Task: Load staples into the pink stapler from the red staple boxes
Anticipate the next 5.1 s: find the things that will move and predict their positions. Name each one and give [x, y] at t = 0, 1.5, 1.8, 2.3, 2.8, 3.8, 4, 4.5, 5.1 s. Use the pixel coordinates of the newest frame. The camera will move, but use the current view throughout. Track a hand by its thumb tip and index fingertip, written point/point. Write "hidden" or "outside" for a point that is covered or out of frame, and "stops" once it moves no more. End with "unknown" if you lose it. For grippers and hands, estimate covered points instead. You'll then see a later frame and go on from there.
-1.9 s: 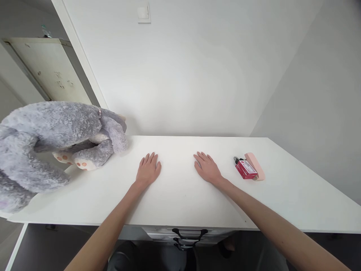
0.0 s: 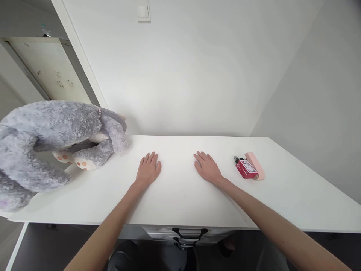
pink stapler: [255, 165] [252, 161] [244, 159] [213, 159] [186, 163] stops
red and white staple box: [248, 166] [246, 166] [239, 165] [209, 167] [179, 170] [179, 170] [179, 170] [146, 165] [125, 175]
red and white staple box: [246, 169] [244, 170] [238, 168] [208, 170] [179, 173] [179, 174] [179, 174] [146, 169] [136, 171]
red and white staple box: [244, 172] [243, 173] [236, 172] [207, 173] [179, 177] [179, 178] [179, 178] [147, 172] [144, 164]
small black staple remover: [238, 160] [236, 159] [232, 158] [204, 158] [177, 159] stops
left hand: [159, 162]/[158, 156] [158, 163]/[157, 156] [158, 163]/[157, 156] [158, 163]/[157, 156] [158, 164]/[158, 157] [179, 183]/[174, 163] [178, 182]/[173, 162] [148, 175]/[138, 160] [128, 181]/[122, 162]

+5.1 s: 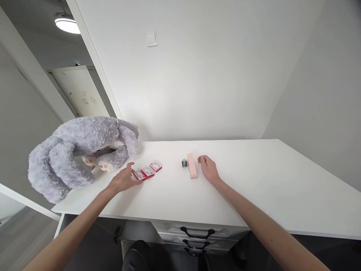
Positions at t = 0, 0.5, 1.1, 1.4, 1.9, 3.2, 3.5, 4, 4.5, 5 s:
small black staple remover: [184, 163] [184, 163] [169, 160] [165, 161] [157, 162] stops
left hand: [141, 180]/[136, 165] [173, 174]/[174, 164] [170, 164]/[170, 159] [163, 166]/[159, 155] [182, 175]/[189, 166] [190, 173]/[190, 174] [192, 173]/[190, 168] [187, 174]/[192, 174] [187, 175]/[191, 174] [173, 164]/[173, 163]
right hand: [202, 158]/[197, 161] [201, 158]/[197, 161] [201, 158]/[197, 161] [200, 158]/[197, 162] [193, 161]/[191, 162] [192, 167]/[188, 165] [192, 165]/[187, 160] [192, 166]/[185, 161] [193, 166]/[185, 162] [191, 166]/[188, 163]

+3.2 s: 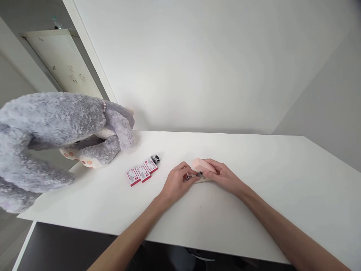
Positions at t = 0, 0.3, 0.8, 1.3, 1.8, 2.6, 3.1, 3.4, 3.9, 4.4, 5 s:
pink stapler: [202, 169] [203, 166] [203, 168] [203, 169] [201, 168] [204, 164] [203, 163] [204, 163] [200, 165] [176, 150] [160, 150]
silver strip of staples: hidden hidden hidden hidden [176, 165] [183, 164] [194, 169] [196, 171] [208, 159] [220, 148] [209, 156]
left hand: [199, 177]/[198, 178] [202, 177]/[199, 170] [195, 178]/[202, 178] [195, 180]/[200, 179] [177, 164]/[177, 163] [183, 167]/[183, 167] [192, 173]/[194, 172] [194, 175]/[195, 172] [195, 174]/[196, 162] [184, 166]/[190, 159] [167, 165]/[166, 152]
right hand: [203, 172]/[197, 166] [205, 168]/[196, 160] [205, 171]/[194, 161] [206, 172]/[194, 163] [203, 169]/[197, 164] [202, 166]/[202, 164] [201, 174]/[199, 168] [199, 175]/[198, 174] [212, 157]/[207, 160] [221, 151]/[217, 153] [212, 158]/[208, 161]

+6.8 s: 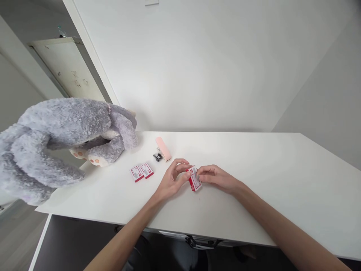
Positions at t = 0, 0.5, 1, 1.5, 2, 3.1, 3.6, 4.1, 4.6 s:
red and white staple box: [194, 179] [183, 168] [188, 165] [187, 166] [186, 165] [193, 168] [194, 167] [192, 162] [193, 163]
left hand: [190, 173]/[189, 167] [176, 160]/[179, 163] [182, 163]/[182, 164] [180, 162]/[176, 161] [181, 164]/[178, 161] [188, 169]/[189, 163] [188, 170]/[188, 162] [186, 165]/[185, 161] [187, 165]/[185, 161]
right hand: [198, 178]/[197, 181] [199, 169]/[191, 169] [199, 165]/[197, 168] [198, 166]/[199, 168] [201, 162]/[197, 162] [201, 165]/[197, 162] [202, 164]/[197, 160] [200, 165]/[199, 158] [204, 159]/[200, 159]

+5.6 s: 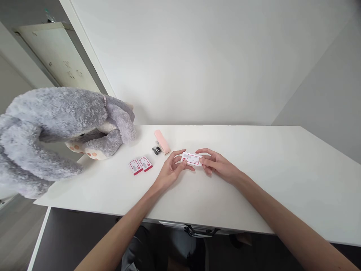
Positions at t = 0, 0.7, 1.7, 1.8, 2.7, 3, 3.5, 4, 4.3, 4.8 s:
red and white staple box: [192, 160] [190, 163] [156, 162] stops
left hand: [188, 162]/[187, 152] [198, 176]/[191, 152] [159, 165]/[153, 150] [161, 165]/[157, 151] [175, 181]/[174, 183] stops
right hand: [201, 158]/[196, 155] [194, 170]/[189, 163] [201, 160]/[196, 161] [202, 158]/[198, 160] [203, 156]/[203, 160] stops

